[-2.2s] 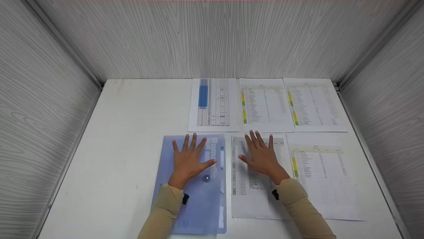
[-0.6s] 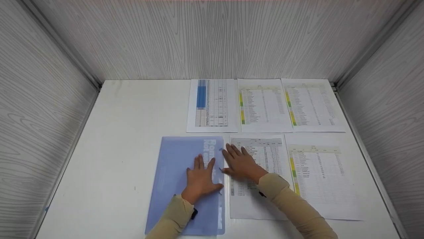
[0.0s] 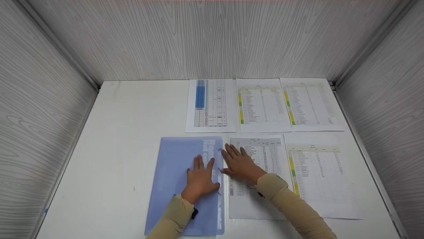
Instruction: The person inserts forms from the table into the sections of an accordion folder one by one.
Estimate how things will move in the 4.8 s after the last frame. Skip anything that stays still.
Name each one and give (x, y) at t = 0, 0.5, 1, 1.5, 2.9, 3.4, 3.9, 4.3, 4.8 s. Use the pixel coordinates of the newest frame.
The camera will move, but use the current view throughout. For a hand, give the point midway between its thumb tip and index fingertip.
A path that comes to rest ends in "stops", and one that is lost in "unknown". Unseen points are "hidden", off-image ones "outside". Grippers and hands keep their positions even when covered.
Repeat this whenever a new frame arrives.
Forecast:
left hand: (214, 167) (214, 167) (215, 168) (216, 167) (204, 167) (188, 165) (181, 165) (173, 162) (168, 160)

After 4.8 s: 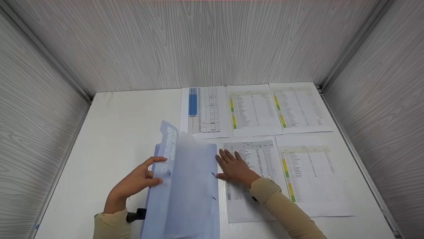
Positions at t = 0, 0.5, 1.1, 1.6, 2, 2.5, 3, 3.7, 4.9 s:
white form with gray table: (254, 178) (254, 178) (254, 178) (254, 178) (254, 178) (255, 178) (255, 178) (256, 176) (270, 165)
right hand: (213, 162) (213, 162) (234, 147) (257, 141) (266, 146) (266, 148) (265, 149) (268, 145) (287, 129)

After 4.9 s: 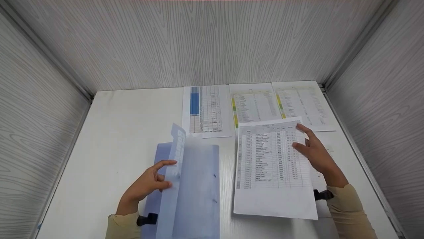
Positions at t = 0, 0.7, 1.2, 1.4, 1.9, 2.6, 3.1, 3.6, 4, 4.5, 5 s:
white form with gray table: (273, 166) (256, 161) (232, 168) (228, 171) (227, 166) (214, 176) (214, 182) (210, 181) stops
left hand: (172, 171) (173, 171) (172, 170) (172, 171) (173, 171) (174, 171) (175, 171) (176, 170) (179, 170) stops
right hand: (291, 129) (276, 123) (252, 129) (247, 131) (249, 129) (235, 141) (232, 146) (228, 144) (230, 144) (223, 145) (226, 144)

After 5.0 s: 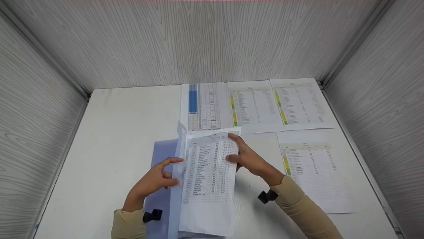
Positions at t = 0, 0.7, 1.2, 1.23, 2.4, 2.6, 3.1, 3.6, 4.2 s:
white form with gray table: (209, 179) (206, 177) (201, 177) (201, 177) (198, 179) (199, 179) (199, 180) (197, 175) (191, 177)
right hand: (225, 142) (219, 141) (212, 142) (213, 142) (210, 145) (212, 146) (213, 146) (213, 141) (204, 144)

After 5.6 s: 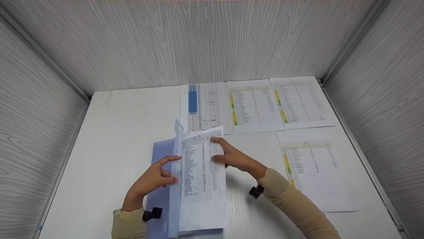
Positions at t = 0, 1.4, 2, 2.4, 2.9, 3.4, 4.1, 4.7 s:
right hand: (208, 145) (203, 149) (208, 151) (209, 149) (209, 148) (205, 148) (196, 151) (194, 153)

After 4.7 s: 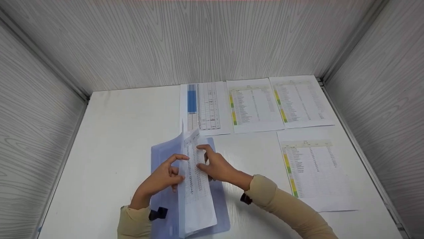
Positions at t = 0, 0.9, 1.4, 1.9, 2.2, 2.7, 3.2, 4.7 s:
white form with gray table: (192, 179) (192, 180) (191, 181) (189, 184) stops
right hand: (194, 153) (194, 155) (192, 157) (193, 163) (193, 166) (191, 168) (201, 161) (282, 142)

